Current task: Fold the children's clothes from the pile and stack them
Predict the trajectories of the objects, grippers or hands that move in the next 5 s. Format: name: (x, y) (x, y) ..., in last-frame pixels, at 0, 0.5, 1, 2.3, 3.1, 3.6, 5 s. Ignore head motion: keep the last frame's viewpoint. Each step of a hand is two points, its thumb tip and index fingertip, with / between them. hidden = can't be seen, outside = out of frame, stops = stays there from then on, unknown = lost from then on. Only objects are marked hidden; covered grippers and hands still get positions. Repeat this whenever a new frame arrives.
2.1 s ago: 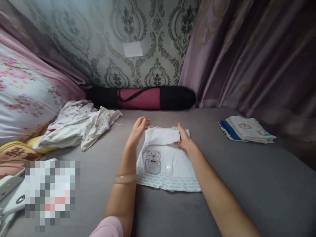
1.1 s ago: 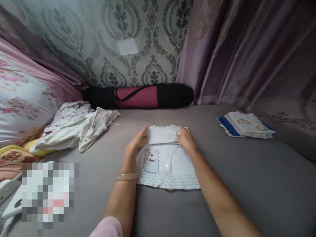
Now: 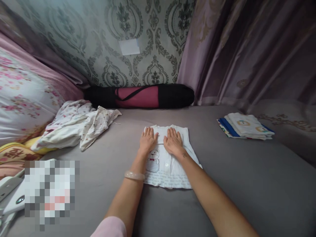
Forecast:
left hand: (157, 134)/(152, 129) (157, 134)/(152, 128) (157, 136)/(153, 130) (142, 133)/(143, 126) (139, 134)/(142, 125) (145, 132)/(147, 126) (136, 176)/(141, 169)
right hand: (165, 137)/(168, 129) (172, 133)/(179, 126) (176, 133)/(184, 129) (153, 138)/(153, 130) (141, 138)/(144, 130) (169, 142)/(167, 133) (210, 190)/(196, 177)

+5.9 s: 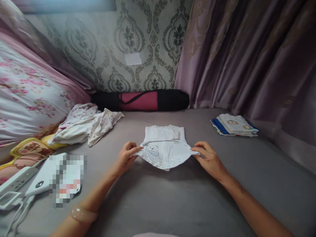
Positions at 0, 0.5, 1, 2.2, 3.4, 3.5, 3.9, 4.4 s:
white baby shirt with bear print: (165, 147) (165, 135) (165, 131) (164, 134) stops
left hand: (137, 154)/(143, 148) (144, 133)/(146, 130) (147, 125)/(147, 125) (162, 134)/(163, 130) (156, 134)/(151, 128) (155, 134)/(149, 128) (149, 135)/(145, 130) (147, 134)/(145, 129)
right hand: (194, 153)/(191, 151) (187, 131)/(187, 130) (183, 123)/(183, 124) (163, 133)/(163, 128) (176, 132)/(179, 127) (177, 131)/(180, 127) (180, 131)/(184, 127) (177, 128)/(180, 123)

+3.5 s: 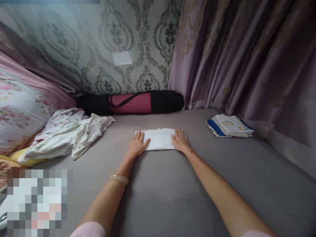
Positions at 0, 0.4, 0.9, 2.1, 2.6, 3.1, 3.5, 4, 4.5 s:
left hand: (149, 140)/(143, 133) (143, 141)/(138, 136) (140, 140)/(139, 134) (140, 142)/(141, 137) (139, 141)/(141, 136) (136, 140)/(139, 135) (130, 140)/(134, 133) (132, 139)/(135, 134) (132, 147)/(131, 151)
right hand: (173, 135)/(176, 130) (176, 135)/(180, 130) (173, 132)/(175, 126) (159, 138)/(159, 132) (150, 136)/(150, 130) (147, 138)/(148, 133) (136, 137)/(138, 131) (135, 139)/(137, 133) (183, 140)/(182, 141)

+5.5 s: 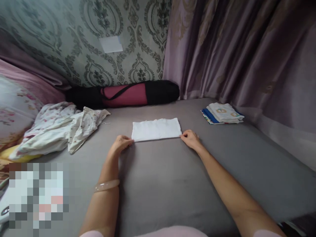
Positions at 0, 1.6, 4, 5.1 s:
white baby shirt with bear print: (157, 130) (159, 133) (144, 135) (145, 135)
left hand: (135, 141)/(131, 144) (145, 145)/(156, 138) unknown
right hand: (181, 136)/(182, 138) (178, 132)/(181, 134) (145, 124)/(141, 124) (137, 129)/(138, 123)

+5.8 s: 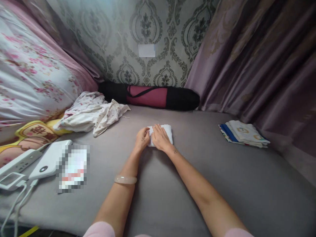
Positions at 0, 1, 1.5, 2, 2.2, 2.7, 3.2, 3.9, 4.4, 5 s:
white baby shirt with bear print: (160, 136) (160, 136) (162, 136) (160, 127) (158, 117) (169, 137) stops
left hand: (149, 131)/(152, 129) (156, 137)/(144, 136) (158, 137)/(153, 138) (160, 123)/(154, 118) (158, 121)/(156, 114) (176, 127)/(171, 126) (183, 139)/(177, 131) (163, 127)/(162, 121) (168, 136)/(166, 129) (181, 138)/(175, 130)
right hand: (154, 133)/(153, 126) (177, 142)/(175, 134) (185, 137)/(183, 133) (185, 138)/(182, 134) (185, 138)/(182, 134) (184, 138)/(182, 134) (188, 135)/(183, 133) stops

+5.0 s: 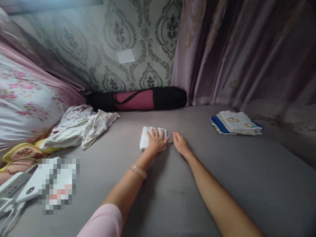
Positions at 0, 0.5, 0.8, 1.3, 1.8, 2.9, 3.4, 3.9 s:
white baby shirt with bear print: (154, 139) (154, 139) (154, 138) (154, 138) (157, 138) (230, 117) (236, 117) (241, 116)
left hand: (169, 138)/(163, 130) (172, 146)/(173, 139) (146, 132)/(143, 128) (150, 133)/(149, 134) (158, 136)/(155, 129) (154, 138)/(150, 135) stops
right hand: (174, 134)/(171, 134) (174, 135)/(170, 134) (172, 139)/(169, 138) (167, 139)/(165, 139) (163, 140)/(168, 130) (233, 114)/(234, 114) unknown

